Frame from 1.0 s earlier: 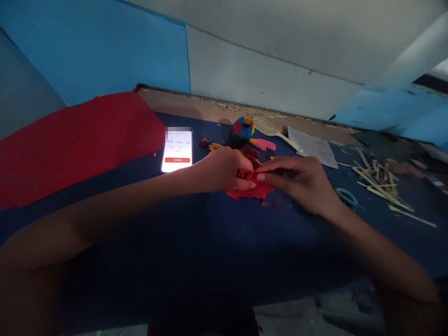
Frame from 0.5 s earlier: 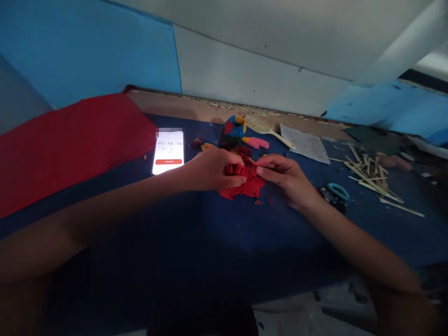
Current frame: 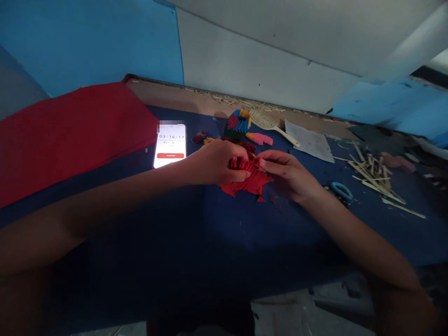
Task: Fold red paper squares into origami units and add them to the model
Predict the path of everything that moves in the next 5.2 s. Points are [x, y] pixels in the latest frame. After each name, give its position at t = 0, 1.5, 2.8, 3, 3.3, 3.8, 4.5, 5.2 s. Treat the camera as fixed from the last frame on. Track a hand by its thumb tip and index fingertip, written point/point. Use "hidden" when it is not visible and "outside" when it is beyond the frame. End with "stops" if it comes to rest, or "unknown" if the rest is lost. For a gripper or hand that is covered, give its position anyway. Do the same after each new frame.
small red origami unit: [257, 163] [253, 161] [249, 166] [247, 166] [249, 167] [246, 168] [244, 162] [240, 172]
left hand: [247, 174]/[243, 170] [248, 174]/[241, 171] [249, 181]/[243, 174] [243, 190]/[230, 177] [242, 187]/[225, 177] [241, 187]/[224, 177] [248, 185]/[223, 174] [242, 191]/[222, 180]
right hand: [258, 162]/[258, 159] [254, 160]/[256, 158] [251, 172]/[249, 168] [249, 170]/[250, 168] [250, 172]/[252, 167] [249, 176]/[247, 168] [246, 164]/[245, 167] [243, 173]/[240, 177]

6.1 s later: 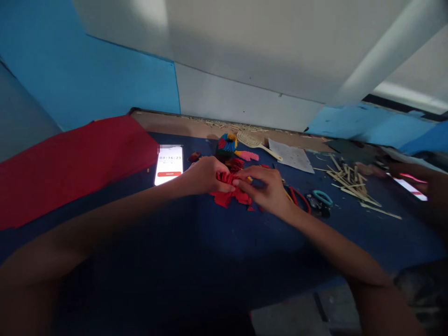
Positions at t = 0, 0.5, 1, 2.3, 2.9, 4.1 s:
small red origami unit: [232, 178] [235, 174] [232, 173] [228, 170] [231, 169] [231, 175]
right hand: [236, 181]/[235, 181] [236, 175]/[234, 173] [233, 175]/[232, 174] [231, 173]/[228, 170] [234, 173]/[232, 169] [234, 180]/[231, 171]

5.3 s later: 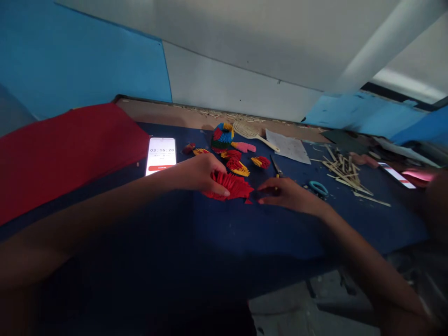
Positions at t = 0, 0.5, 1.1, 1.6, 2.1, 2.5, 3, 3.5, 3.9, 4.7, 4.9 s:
small red origami unit: [258, 198] [262, 186] [259, 176] [238, 158] [236, 160] [236, 160] [231, 163] [228, 165] stops
left hand: [229, 195]/[212, 187] [230, 193]/[215, 187] [231, 195]/[217, 188] [235, 183]/[213, 178] [234, 181]/[212, 178] [233, 180]/[212, 177] [233, 184]/[212, 180] [232, 186]/[212, 183] stops
right hand: [259, 199]/[256, 192] [262, 191]/[259, 183] [261, 174]/[259, 173] [238, 159]/[238, 160] [236, 159]/[238, 161] [236, 157]/[238, 161] [230, 161]/[234, 164] [228, 165]/[231, 167] [227, 170]/[230, 171] stops

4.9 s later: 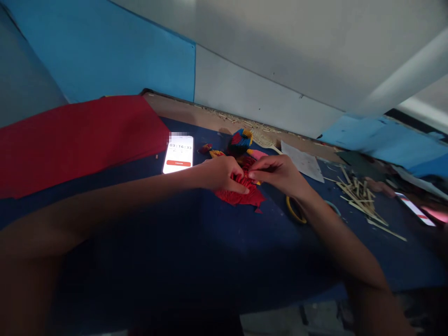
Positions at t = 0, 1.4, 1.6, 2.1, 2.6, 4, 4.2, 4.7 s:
small red origami unit: [248, 173] [250, 169] [249, 169] [247, 170] [240, 176] [244, 175] [244, 176] [260, 173]
left hand: [248, 193]/[230, 187] [250, 192]/[228, 184] [251, 193]/[228, 183] [249, 193]/[229, 185] [249, 197]/[225, 186] [248, 188]/[227, 183] [247, 190]/[228, 184] [247, 182]/[231, 180]
right hand: [247, 175]/[250, 176] [249, 168]/[249, 170] [249, 168]/[249, 170] [247, 169]/[248, 171] [243, 179]/[243, 180] [244, 179]/[244, 179] [247, 176]/[246, 175] [263, 170]/[261, 168]

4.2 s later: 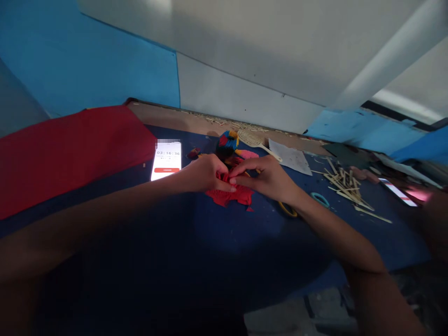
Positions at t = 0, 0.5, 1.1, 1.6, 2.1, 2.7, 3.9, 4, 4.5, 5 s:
red modular origami model: [230, 190] [230, 186] [227, 184] [226, 184] [227, 186] [226, 189] [229, 191] [229, 191] [230, 193] [226, 181]
small red origami unit: [230, 177] [247, 172] [243, 169] [242, 169] [239, 171] [229, 180] [232, 178] [231, 180] hidden hidden
left hand: [235, 190]/[216, 186] [234, 183]/[219, 182] [234, 180]/[218, 180] [233, 180]/[218, 179] [234, 181]/[217, 181] [232, 193]/[217, 190] [234, 194]/[215, 189] [235, 195]/[216, 190] [233, 199]/[215, 196] [225, 175]/[206, 174]
right hand: [233, 177]/[232, 176] [249, 169]/[248, 168] [244, 170]/[243, 168] [241, 170]/[243, 170] [238, 173]/[240, 171] [230, 181]/[231, 179] [232, 183]/[235, 177] [231, 185]/[232, 179] [258, 217]/[251, 196] [254, 214]/[246, 207]

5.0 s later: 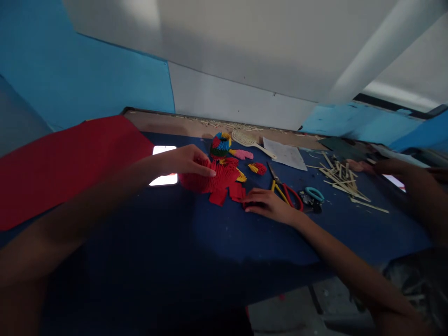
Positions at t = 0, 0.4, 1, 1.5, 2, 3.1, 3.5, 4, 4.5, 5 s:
red modular origami model: [217, 180] [217, 179] [215, 185] [216, 185] [214, 185] [212, 189] [210, 190] [215, 189] stops
small red origami unit: [244, 205] [251, 188] [243, 173] [231, 167] [229, 168] [224, 172] [224, 173] [222, 176] [222, 176] [234, 172]
left hand: [215, 175]/[198, 175] [224, 175]/[204, 176] [225, 184]/[209, 183] [226, 188]/[210, 187] [226, 186]/[207, 183] [225, 191]/[205, 185] [224, 190]/[205, 187] [227, 191]/[208, 190] [226, 190]/[209, 188] [224, 186]/[209, 187]
right hand: [248, 211]/[241, 204] [252, 191]/[249, 187] [244, 171]/[243, 165] [231, 168]/[229, 169] [229, 167]/[228, 163] [225, 175]/[225, 170] [225, 174]/[225, 170] [224, 181]/[222, 179] [224, 176]/[225, 173] [232, 173]/[235, 171]

